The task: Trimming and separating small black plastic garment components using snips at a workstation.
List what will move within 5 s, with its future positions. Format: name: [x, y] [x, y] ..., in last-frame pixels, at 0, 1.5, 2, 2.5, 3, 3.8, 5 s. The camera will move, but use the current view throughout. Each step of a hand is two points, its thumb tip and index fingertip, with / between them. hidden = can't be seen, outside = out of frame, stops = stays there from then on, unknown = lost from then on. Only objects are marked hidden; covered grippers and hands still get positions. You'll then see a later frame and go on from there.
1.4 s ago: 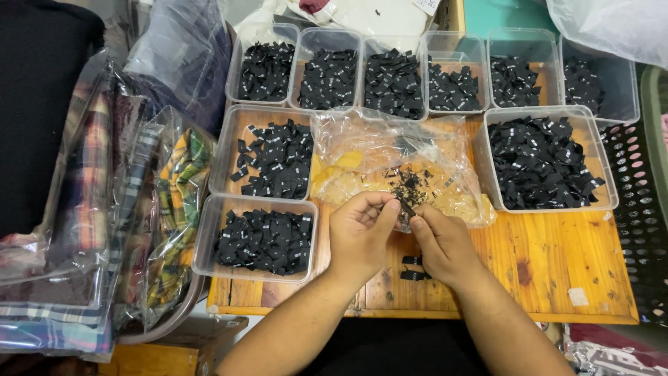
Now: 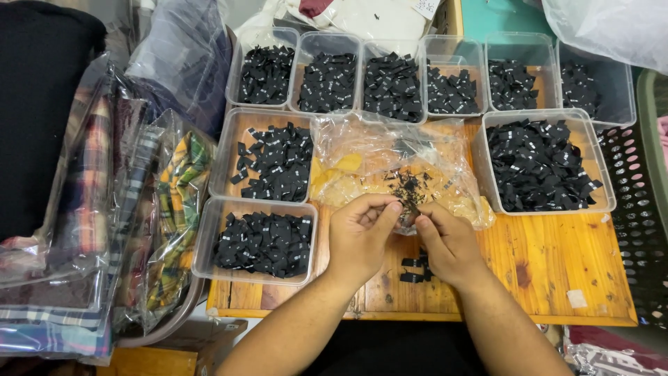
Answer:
black thread snips: [413, 210] [443, 207] [446, 210] [459, 206] [465, 210] [471, 215] [454, 208]
small black garment label: [402, 205] [402, 201] [410, 212] [420, 209] hidden hidden hidden
small black garment label: [411, 262] [411, 262] [411, 262] [411, 262] [411, 262] [411, 262] [420, 208]
left hand: [397, 204]/[400, 198] [394, 206]/[404, 198] [396, 210]/[413, 204] [414, 218]/[414, 212] [366, 237]/[370, 237] [404, 272]/[406, 258] [417, 215]/[415, 211]
right hand: [422, 214]/[406, 221] [438, 209]/[424, 205] [423, 208]/[421, 207] [432, 203]/[429, 202] [449, 207]/[443, 190] [452, 209]/[454, 193] [432, 207]/[429, 206]

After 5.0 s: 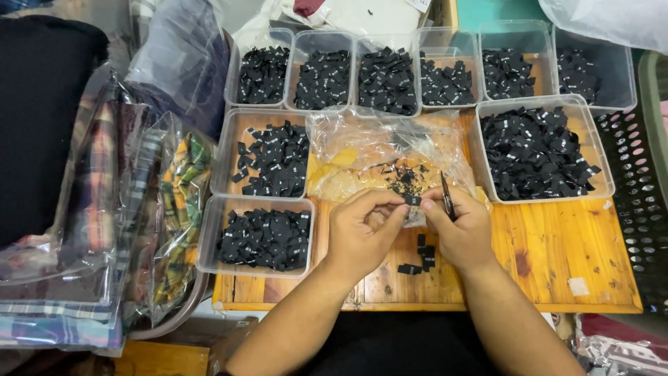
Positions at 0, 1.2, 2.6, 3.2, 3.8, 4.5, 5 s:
black thread snips: [447, 198] [451, 193] [442, 199] [430, 201] [406, 205] stops
small black garment label: [412, 200] [404, 201] [405, 200] [398, 197] stops
left hand: [407, 206]/[405, 202] [399, 200]/[396, 200] [401, 203]/[404, 194] [390, 198]/[393, 189] [386, 194]/[389, 191] [393, 200]/[393, 197] [393, 200]/[395, 198]
right hand: [425, 199]/[422, 198] [427, 198]/[420, 190] [415, 203]/[414, 195] [421, 203]/[410, 199] [415, 211]/[399, 222] [413, 211]/[404, 225] [412, 210]/[403, 226]

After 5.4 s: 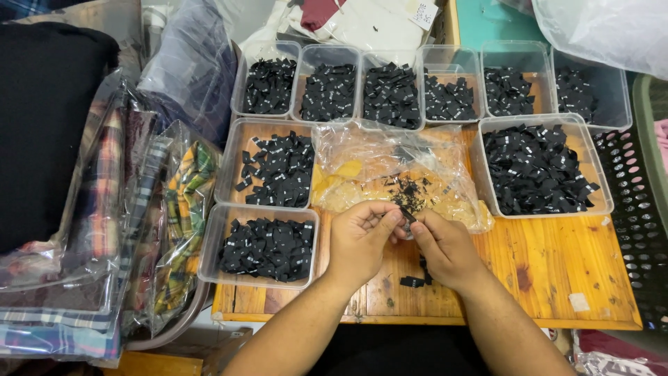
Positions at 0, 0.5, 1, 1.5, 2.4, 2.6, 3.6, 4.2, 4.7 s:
black thread snips: [409, 217] [409, 217] [408, 217] [435, 212] [454, 212] [452, 203] [465, 209] stops
small black garment label: [402, 212] [403, 212] [402, 212] [400, 206] [395, 206] [382, 186] hidden hidden hidden
small black garment label: [410, 282] [410, 282] [410, 282] [410, 282] [410, 282] [410, 282] [410, 282] [418, 284] [421, 272]
left hand: [399, 212]/[400, 209] [399, 212]/[401, 210] [398, 212]/[401, 211] [391, 207]/[399, 206] [378, 207]/[394, 191] [374, 190]/[375, 172] [405, 238]/[419, 225] [417, 287]/[417, 281] [419, 275]/[415, 270]
right hand: [416, 222]/[409, 238] [417, 222]/[412, 238] [415, 222]/[412, 238] [447, 206]/[427, 224] [463, 212]/[437, 206] [460, 214]/[437, 208] [448, 208]/[447, 201] [450, 210]/[453, 202] [453, 211]/[454, 200]

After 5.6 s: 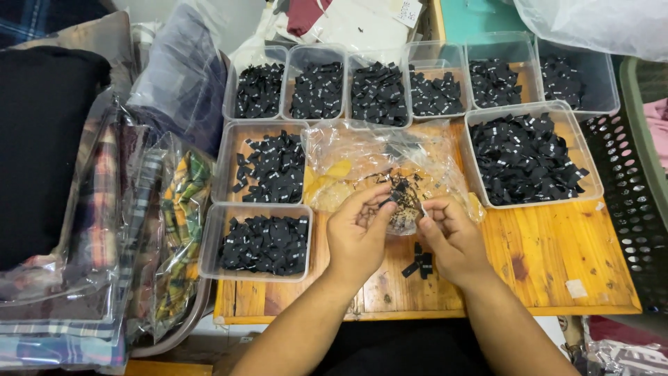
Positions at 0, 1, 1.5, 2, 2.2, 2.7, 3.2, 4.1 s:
black thread snips: [421, 207] [407, 208] [406, 210] stops
left hand: [393, 202]/[390, 189] [387, 203]/[388, 191] [387, 204]/[386, 193] [388, 206]/[385, 196] [386, 206]/[384, 195] [391, 208]/[389, 197] stops

